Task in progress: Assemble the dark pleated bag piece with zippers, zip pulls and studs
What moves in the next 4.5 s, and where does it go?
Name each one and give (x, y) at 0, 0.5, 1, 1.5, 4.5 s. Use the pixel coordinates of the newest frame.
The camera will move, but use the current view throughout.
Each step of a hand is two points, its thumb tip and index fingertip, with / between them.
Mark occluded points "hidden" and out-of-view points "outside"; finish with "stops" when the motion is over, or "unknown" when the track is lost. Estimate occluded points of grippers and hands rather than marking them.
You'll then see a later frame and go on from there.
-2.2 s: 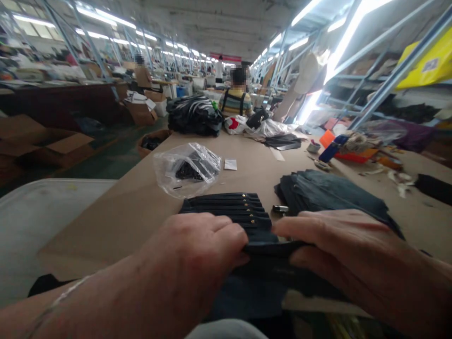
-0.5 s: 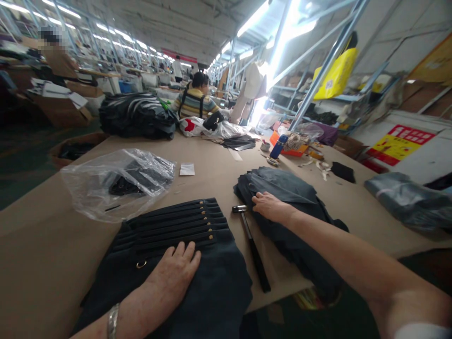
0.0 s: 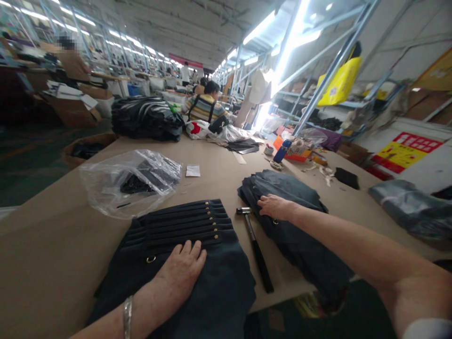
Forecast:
dark zippered bag panel: (300, 226) (295, 226) (253, 237) (191, 323) (164, 259)
dark zippered bag panel: hidden hidden hidden (287, 217) (281, 241)
pile of dark bag panels: (297, 226) (297, 226) (297, 226) (297, 226) (281, 246)
left hand: (190, 264)/(205, 252) (190, 264)/(205, 253) (208, 250)/(227, 226) (153, 282)/(151, 292) (185, 266)/(197, 257)
right hand: (266, 214)/(265, 216) (269, 194)/(266, 197) (249, 225)/(242, 223) (260, 275)/(241, 268) (327, 243)/(326, 244)

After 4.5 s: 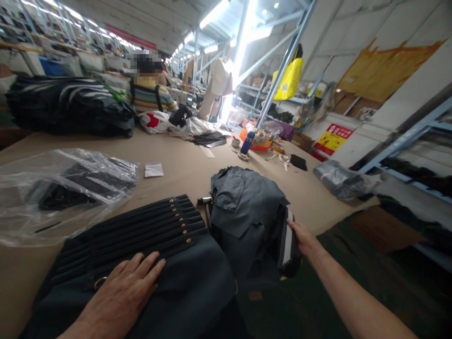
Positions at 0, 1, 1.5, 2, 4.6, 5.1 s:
dark zippered bag panel: (251, 226) (254, 240) (239, 208) (126, 322) hidden hidden
pile of dark bag panels: (251, 231) (241, 233) stops
left hand: (149, 280)/(165, 265) (228, 252)/(227, 230) (222, 217)/(223, 213) (125, 278)/(143, 281) unknown
right hand: (286, 219)/(285, 221) (256, 210)/(255, 213) (237, 188)/(232, 187) (190, 263)/(168, 259) (164, 274)/(167, 276) (159, 280)/(162, 281)

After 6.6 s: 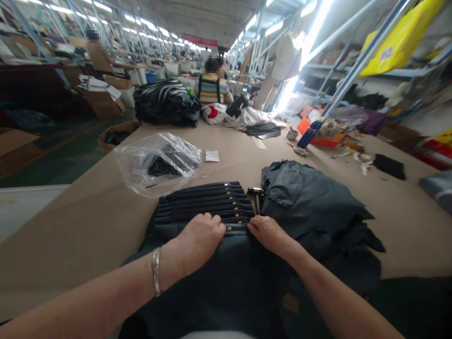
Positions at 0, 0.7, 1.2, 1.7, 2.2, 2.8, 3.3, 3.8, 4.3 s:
dark zippered bag panel: (215, 278) (221, 269) (217, 266) stops
dark zippered bag panel: (314, 207) (314, 207) (312, 212) (303, 207) (284, 192) (280, 196) (280, 193) (281, 240) (226, 324)
left hand: (216, 233)/(217, 234) (222, 248)/(228, 235) (218, 255)/(226, 237) (217, 256)/(225, 236) (218, 256)/(226, 237) (218, 258)/(226, 236) (218, 259)/(226, 236) (205, 216)/(215, 200) unknown
right hand: (249, 223)/(253, 231) (285, 246)/(272, 227) (328, 197)/(317, 196) (282, 154)/(274, 141) (288, 193)/(276, 192) (286, 191)/(274, 190) (282, 191)/(282, 193) (286, 177)/(281, 173) (271, 283)/(254, 260)

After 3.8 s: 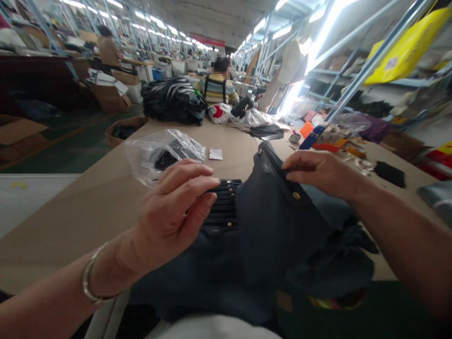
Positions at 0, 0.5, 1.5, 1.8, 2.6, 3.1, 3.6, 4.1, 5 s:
dark zippered bag panel: (279, 231) (228, 300) (217, 268) (217, 268) hidden hidden hidden hidden hidden
dark zippered bag panel: hidden (311, 199) (311, 199) (305, 216) (242, 278) (207, 275) (211, 278) stops
right hand: (286, 175)/(281, 172) (269, 266)/(254, 246) (260, 203)/(258, 205) (286, 185)/(280, 185) (274, 225)/(273, 220) (253, 248)/(257, 254) (247, 239)/(254, 246) (243, 249)/(240, 245) (246, 242)/(245, 241)

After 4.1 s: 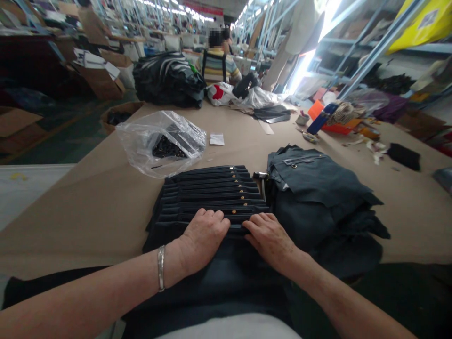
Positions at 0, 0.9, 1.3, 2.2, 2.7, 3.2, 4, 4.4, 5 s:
dark zippered bag panel: (219, 273) (219, 271) (234, 250) (234, 250) (234, 250) (234, 250) hidden hidden hidden
dark zippered bag panel: (321, 186) (321, 186) (321, 186) (317, 203) (282, 208) (214, 303) (220, 265) (223, 259) (223, 259)
dark zippered bag panel: hidden hidden hidden hidden hidden (322, 185) (322, 185) (316, 190) (291, 169)
left hand: (221, 231)/(222, 232) (234, 256)/(235, 242) (229, 255)/(240, 239) (224, 264)/(240, 239) (246, 197)/(254, 169) (172, 245)/(161, 258) (228, 253)/(236, 244) (232, 269)/(237, 243) (228, 265)/(235, 243)
right hand: (248, 236)/(245, 232) (252, 229)/(251, 227) (260, 313)/(253, 312) (309, 146)/(307, 149) (306, 196)/(287, 203) (266, 251)/(273, 262) (269, 215)/(269, 219) (307, 165)/(295, 168) (285, 145)/(280, 138)

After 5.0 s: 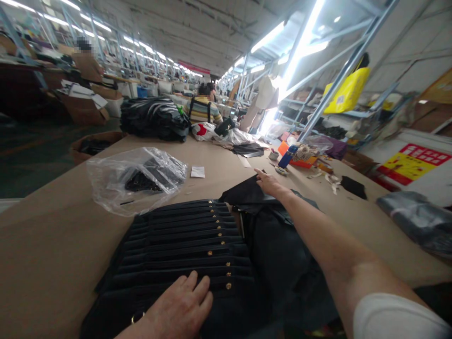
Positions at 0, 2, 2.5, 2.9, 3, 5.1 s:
dark zippered bag panel: (265, 202) (260, 198) (245, 202) outside outside (185, 305)
right hand: (258, 181)/(253, 174) (242, 190)/(238, 193) (246, 180)/(240, 177) outside/(252, 335) outside/(249, 334) (285, 195)/(288, 195)

